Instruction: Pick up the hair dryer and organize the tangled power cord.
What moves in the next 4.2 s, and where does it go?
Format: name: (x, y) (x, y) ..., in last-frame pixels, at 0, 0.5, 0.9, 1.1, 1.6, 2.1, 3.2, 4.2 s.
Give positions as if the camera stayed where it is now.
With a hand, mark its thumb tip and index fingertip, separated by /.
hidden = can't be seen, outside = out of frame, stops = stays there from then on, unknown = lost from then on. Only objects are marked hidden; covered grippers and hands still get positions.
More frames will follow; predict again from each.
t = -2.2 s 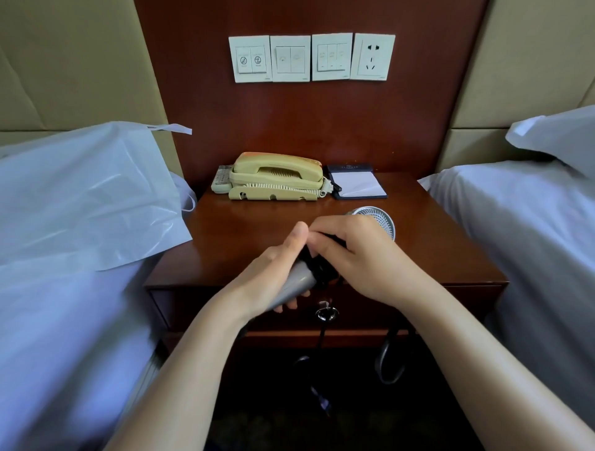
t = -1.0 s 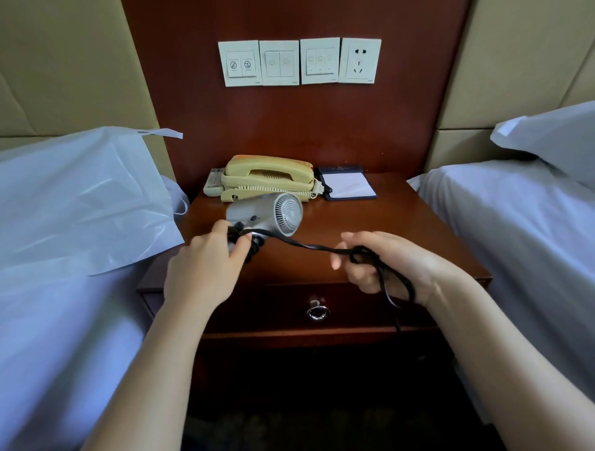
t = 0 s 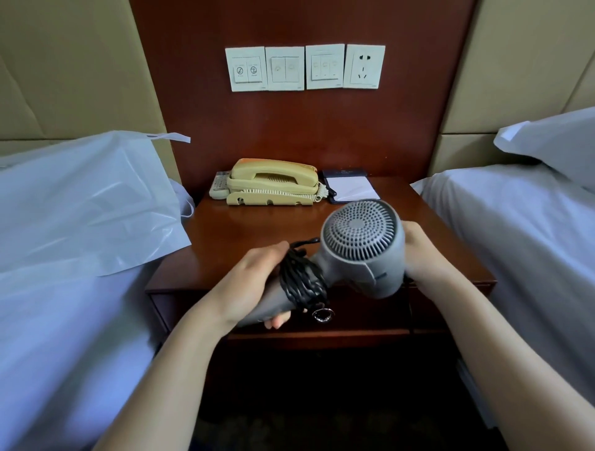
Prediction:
silver hair dryer with black cord: (330, 263) (271, 213) (293, 234) (322, 244) (319, 263) (328, 273) (316, 249) (300, 214)
left hand: (284, 251)/(288, 297) (243, 226)/(278, 253) (256, 228)/(267, 248) (283, 224)/(298, 270) (334, 292)/(311, 266) (315, 252)/(307, 273) (272, 250)/(290, 275) (266, 240)/(299, 256)
right hand: (368, 242)/(371, 247) (318, 274)/(325, 302) (306, 307)/(298, 296) (310, 274)/(295, 254) (313, 279)/(301, 262) (314, 244)/(338, 262) (388, 228)/(417, 252) (333, 263)/(337, 280)

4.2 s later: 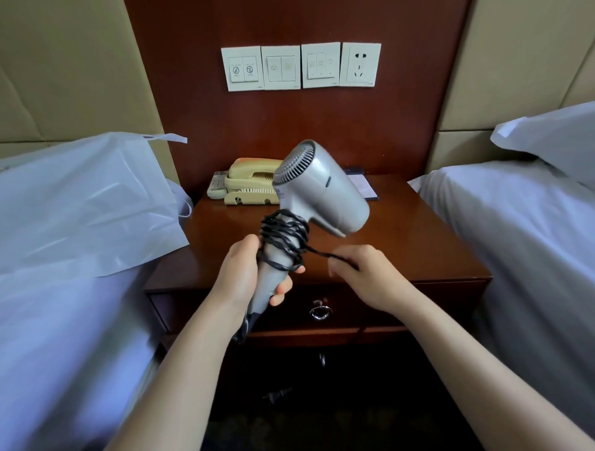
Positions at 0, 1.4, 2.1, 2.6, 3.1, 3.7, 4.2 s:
silver hair dryer with black cord: (296, 212) (367, 306) (332, 257) (276, 220) (339, 276) (368, 334) (335, 267)
left hand: (261, 239)/(295, 254) (350, 274)/(328, 301) (290, 249)/(297, 287) (235, 226)/(265, 263) (297, 230)/(300, 287) (329, 281)/(303, 320) (288, 252)/(291, 293)
right hand: (329, 261)/(334, 278) (311, 253)/(354, 255) (369, 271)/(356, 266) (293, 301)/(314, 327) (281, 268)/(302, 277) (334, 267)/(377, 268) (379, 240)/(393, 257)

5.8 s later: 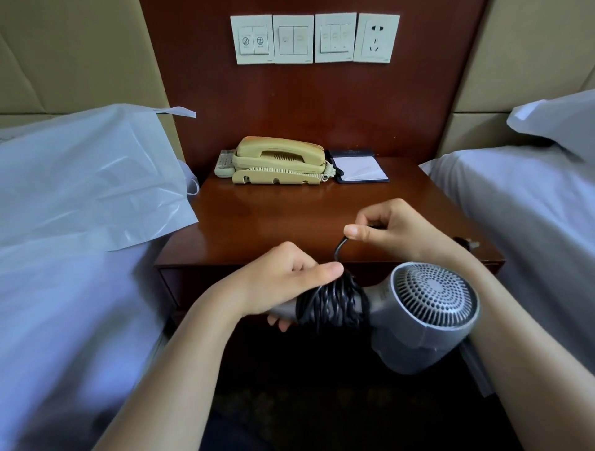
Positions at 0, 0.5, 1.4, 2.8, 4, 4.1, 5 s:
silver hair dryer with black cord: (374, 305) (331, 213) (319, 206) (334, 216) (337, 197) (339, 196) (356, 202)
left hand: (346, 260)/(318, 308) (293, 211)/(304, 254) (277, 215)/(296, 229) (303, 228)/(304, 235) (325, 212)/(311, 210) (330, 207)/(313, 207) (353, 226)/(340, 194)
right hand: (342, 229)/(367, 245) (332, 235)/(346, 263) (322, 246)/(329, 254) (344, 218)/(345, 233) (346, 209)/(342, 210) (358, 202)/(351, 203) (365, 206)/(364, 200)

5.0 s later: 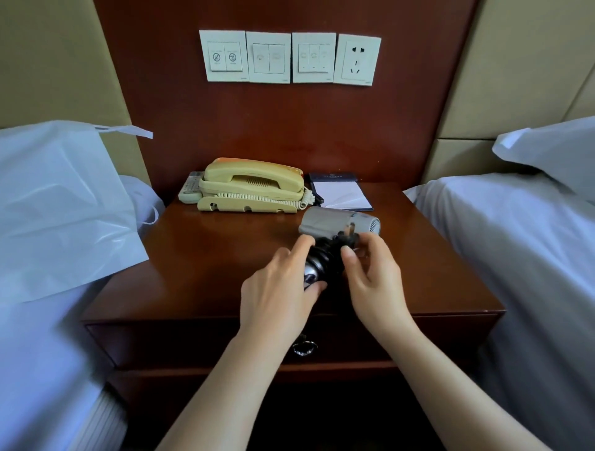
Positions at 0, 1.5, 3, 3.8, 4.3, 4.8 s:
silver hair dryer with black cord: (333, 242) (341, 256) (336, 263) (336, 260) stops
left hand: (330, 271)/(314, 231) (284, 247)/(276, 250) (273, 237)/(280, 253) (275, 263)/(278, 278) (269, 255)/(258, 276) (269, 265)/(287, 276)
right hand: (343, 246)/(342, 239) (311, 263)/(311, 242) (273, 265)/(277, 258) (284, 256)/(279, 258) (283, 272)/(268, 252) (294, 276)/(279, 253)

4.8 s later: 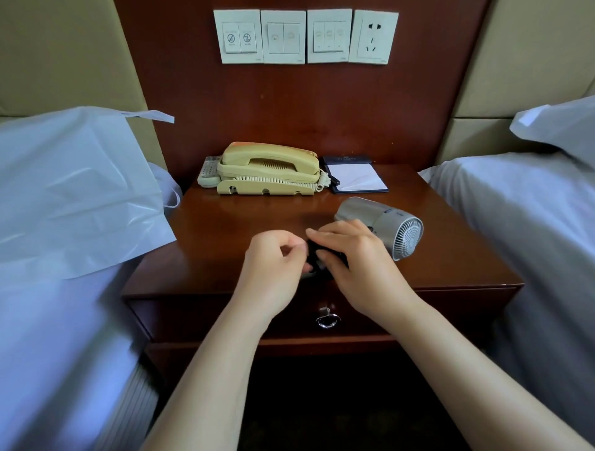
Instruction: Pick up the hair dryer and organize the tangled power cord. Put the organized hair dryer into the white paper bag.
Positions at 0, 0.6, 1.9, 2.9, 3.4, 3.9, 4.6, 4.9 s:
silver hair dryer with black cord: (355, 235) (352, 241) (376, 210) (383, 214) stops
white bag with gold logo: (71, 195) (71, 195) (71, 195) outside outside (97, 151) (245, 167) (242, 167)
left hand: (297, 242)/(316, 252) (306, 275)/(309, 274) (348, 258)/(352, 249) outside outside (154, 266)/(140, 201) (191, 192)/(193, 204) (145, 221)/(139, 234)
right hand: (321, 253)/(305, 232) (334, 263)/(341, 232) (373, 215)/(370, 208) (132, 195)/(151, 196) (204, 132)/(190, 147) (370, 52)/(351, 68) (411, 182)/(414, 192) (419, 168)/(414, 183)

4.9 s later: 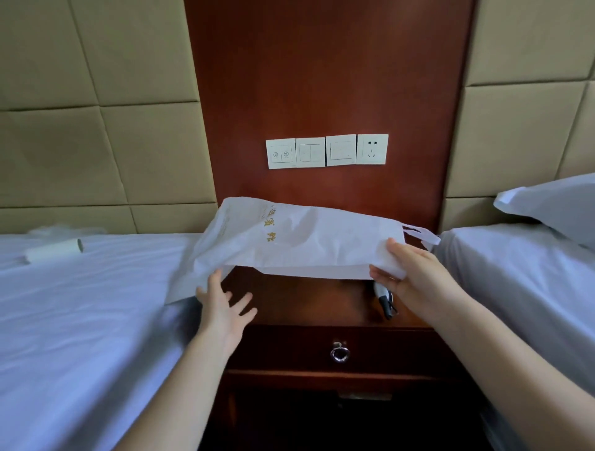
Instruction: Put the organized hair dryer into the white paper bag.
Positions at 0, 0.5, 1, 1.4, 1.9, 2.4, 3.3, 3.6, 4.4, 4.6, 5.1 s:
white bag with gold logo: (284, 240) (290, 251) (277, 223) (280, 251) (283, 249) (290, 254) (305, 277) (312, 287) (255, 244) (228, 239) (259, 297)
left hand: (224, 270)/(214, 279) (251, 254)/(243, 248) (234, 241)/(198, 231) (287, 279)/(287, 255) (319, 292)/(322, 273) (320, 280)/(315, 273) (294, 304)/(301, 279) (295, 291)/(304, 286) (216, 169)/(235, 161) (201, 148)/(200, 141) (254, 192)/(245, 210)
right hand: (384, 240)/(380, 248) (379, 277)/(395, 304) (292, 300)/(290, 315) (313, 307)/(313, 316) (329, 280)/(350, 248) (326, 273)/(300, 270) (301, 291)/(285, 271) (312, 288)/(295, 275) (306, 311)/(297, 308) (284, 290)/(275, 277) (329, 275)/(323, 284)

